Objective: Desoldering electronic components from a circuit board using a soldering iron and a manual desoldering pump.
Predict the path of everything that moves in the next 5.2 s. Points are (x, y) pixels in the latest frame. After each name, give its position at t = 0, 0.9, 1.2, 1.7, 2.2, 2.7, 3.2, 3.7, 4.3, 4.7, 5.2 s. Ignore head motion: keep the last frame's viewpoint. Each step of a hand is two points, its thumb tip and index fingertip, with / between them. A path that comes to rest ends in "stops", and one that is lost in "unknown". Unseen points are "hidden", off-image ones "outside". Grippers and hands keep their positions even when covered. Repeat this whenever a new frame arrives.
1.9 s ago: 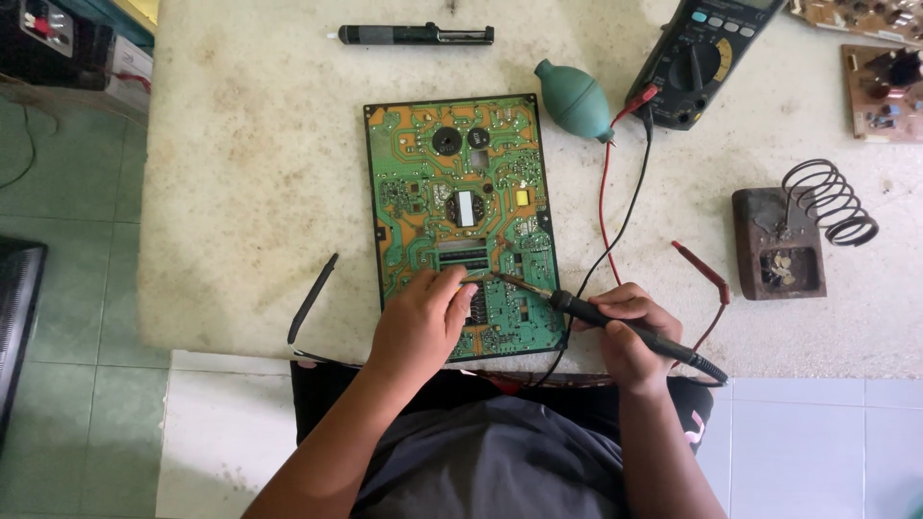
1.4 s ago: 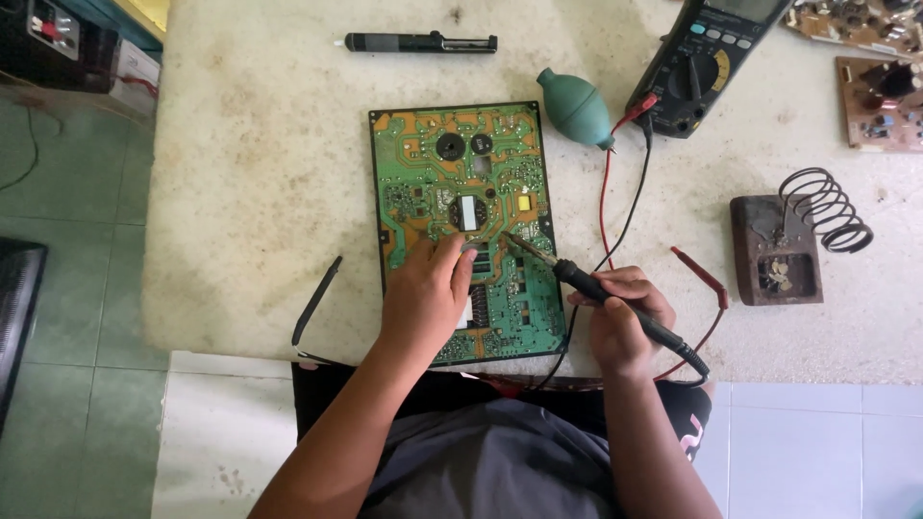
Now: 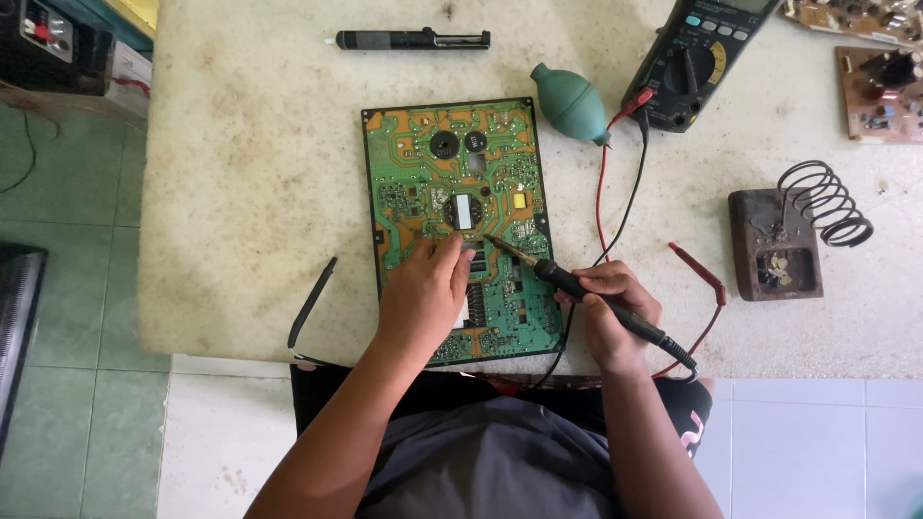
black soldering iron: (580, 288) (578, 288) (578, 288) (579, 288) (579, 288) (585, 286) (577, 285) (547, 303) (529, 309) (518, 311) (517, 310)
left hand: (469, 252)/(460, 240) (469, 253)/(460, 237) (469, 255)/(469, 237) (474, 261)/(474, 246) (472, 259)/(462, 242) (379, 242)/(358, 217) (385, 260)/(382, 259) (391, 283)/(395, 278) (393, 279)/(392, 276) stops
right hand: (581, 295)/(580, 288) (581, 296)/(581, 287) (580, 296)/(581, 287) (580, 296)/(580, 287) (580, 297)/(580, 288) (601, 298)/(597, 287) (597, 298)/(596, 290) (552, 313)/(553, 300) (523, 324)/(535, 315) (518, 324)/(526, 314) (517, 320)/(523, 313)

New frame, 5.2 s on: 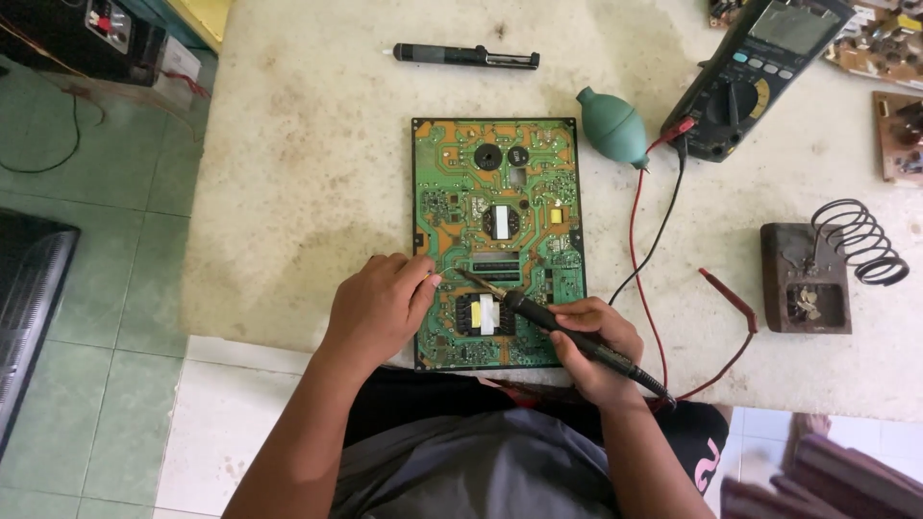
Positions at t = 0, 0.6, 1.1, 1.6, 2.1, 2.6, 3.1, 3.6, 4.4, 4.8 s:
black soldering iron: (549, 320) (550, 320) (549, 320) (549, 321) (550, 320) (560, 296) (553, 297) stops
left hand: (436, 277)/(429, 278) (433, 278)/(428, 277) (435, 279)/(428, 278) (434, 279)/(429, 278) (434, 281)/(429, 276) (436, 260)/(431, 253) stops
right hand: (549, 329)/(555, 323) (548, 330)/(556, 322) (548, 331)/(556, 323) (549, 331)/(558, 323) (550, 330)/(557, 322) (559, 309)/(570, 300) (553, 311)/(563, 301) stops

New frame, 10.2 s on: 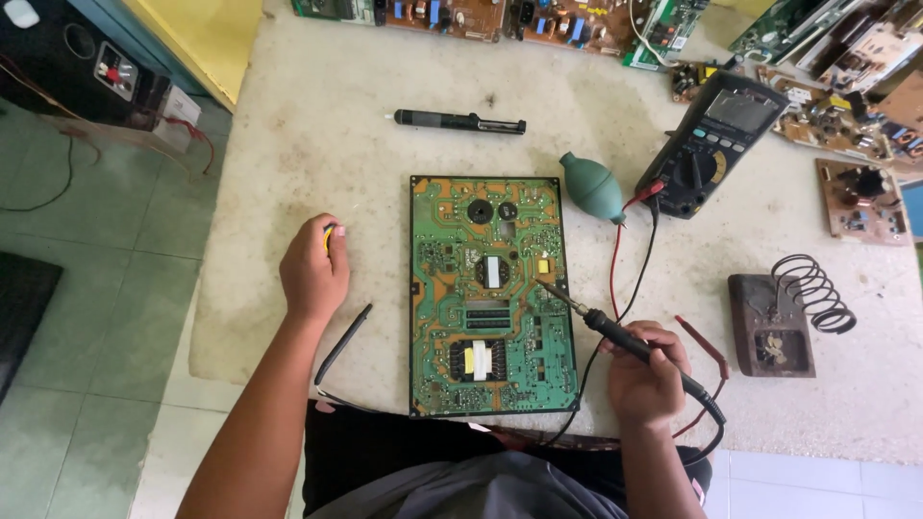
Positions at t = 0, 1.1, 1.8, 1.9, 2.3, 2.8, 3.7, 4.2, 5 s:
black soldering iron: (620, 336) (619, 336) (619, 336) (619, 336) (619, 334) (629, 332) (638, 337) (627, 354) (616, 361)
yellow and blue solder wire spool: (327, 239) (330, 239) (329, 237) (329, 237) (329, 236) (321, 244) (514, 306) (519, 295) (520, 298)
left hand: (337, 228)/(335, 223) (340, 228)/(337, 223) (340, 227)/(337, 223) (340, 228)/(337, 223) (339, 224)/(337, 221) (332, 232)/(332, 230) (542, 304)/(536, 308) (530, 291)/(521, 287) (532, 291)/(519, 291)
right hand: (656, 357)/(641, 335) (655, 354)/(641, 336) (655, 354)/(642, 336) (654, 354)/(641, 336) (655, 351)/(640, 334) (662, 352)/(644, 332) (643, 349)/(648, 342) (623, 362)/(624, 366) (615, 369)/(615, 371)

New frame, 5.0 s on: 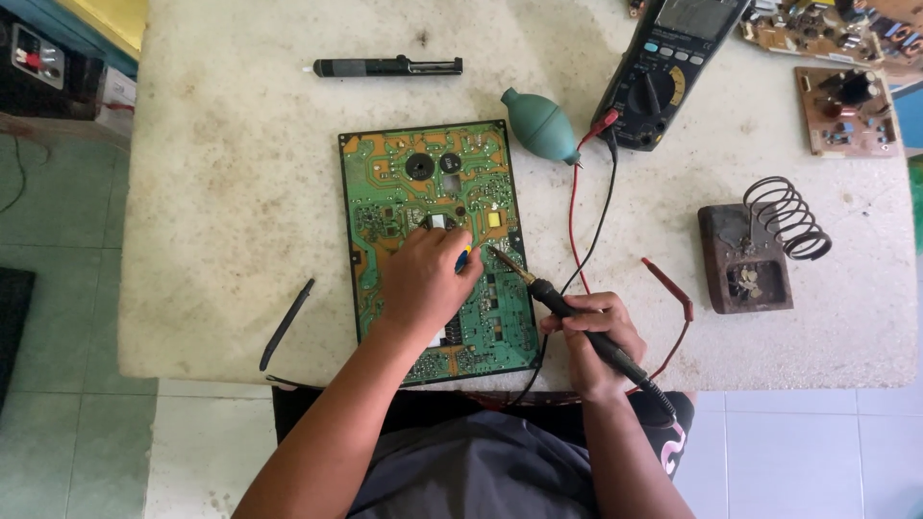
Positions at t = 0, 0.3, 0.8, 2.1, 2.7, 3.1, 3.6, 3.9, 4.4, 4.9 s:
black soldering iron: (568, 314) (569, 314) (569, 313) (570, 313) (582, 309) (596, 296) stops
yellow and blue solder wire spool: (463, 258) (464, 258) (464, 258) (465, 258) (460, 254) (233, 215) (249, 237) stops
left hand: (475, 249)/(462, 250) (476, 249)/(461, 255) (477, 250)/(461, 256) (477, 250)/(463, 255) (473, 246)/(462, 248) (265, 200)/(249, 190) (270, 231)/(251, 221) (277, 231)/(258, 223) stops
right hand: (567, 323)/(567, 325) (569, 321)/(567, 322) (569, 322)/(569, 322) (569, 318)/(569, 320) (584, 318)/(584, 318) (600, 314)/(604, 306) (609, 321)/(611, 307) (613, 321)/(613, 305) (617, 321)/(612, 305) (637, 327)/(612, 306)

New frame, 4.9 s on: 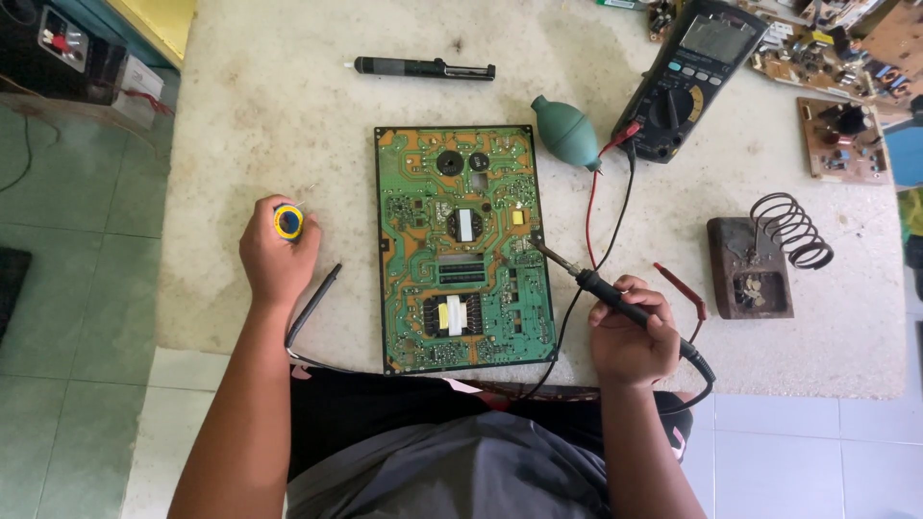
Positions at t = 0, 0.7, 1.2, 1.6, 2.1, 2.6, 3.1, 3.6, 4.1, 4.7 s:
black soldering iron: (613, 297) (612, 298) (610, 296) (610, 296) (607, 293) (584, 309) (513, 338) stops
yellow and blue solder wire spool: (287, 222) (288, 223) (286, 222) (284, 221) (289, 219) (288, 242) (381, 271) (399, 273) stops
left hand: (311, 218)/(291, 206) (311, 218)/(292, 207) (309, 219)/(289, 207) (291, 215)/(291, 206) (293, 214)/(294, 204) (320, 231)/(313, 234) (400, 265)/(384, 269) (412, 266)/(404, 266) stops
right hand: (652, 325)/(629, 305) (648, 328)/(629, 304) (633, 325)/(627, 303) (636, 326)/(625, 303) (635, 323)/(623, 299) (617, 338)/(603, 318) (526, 357)/(515, 350) (519, 356)/(510, 348) stops

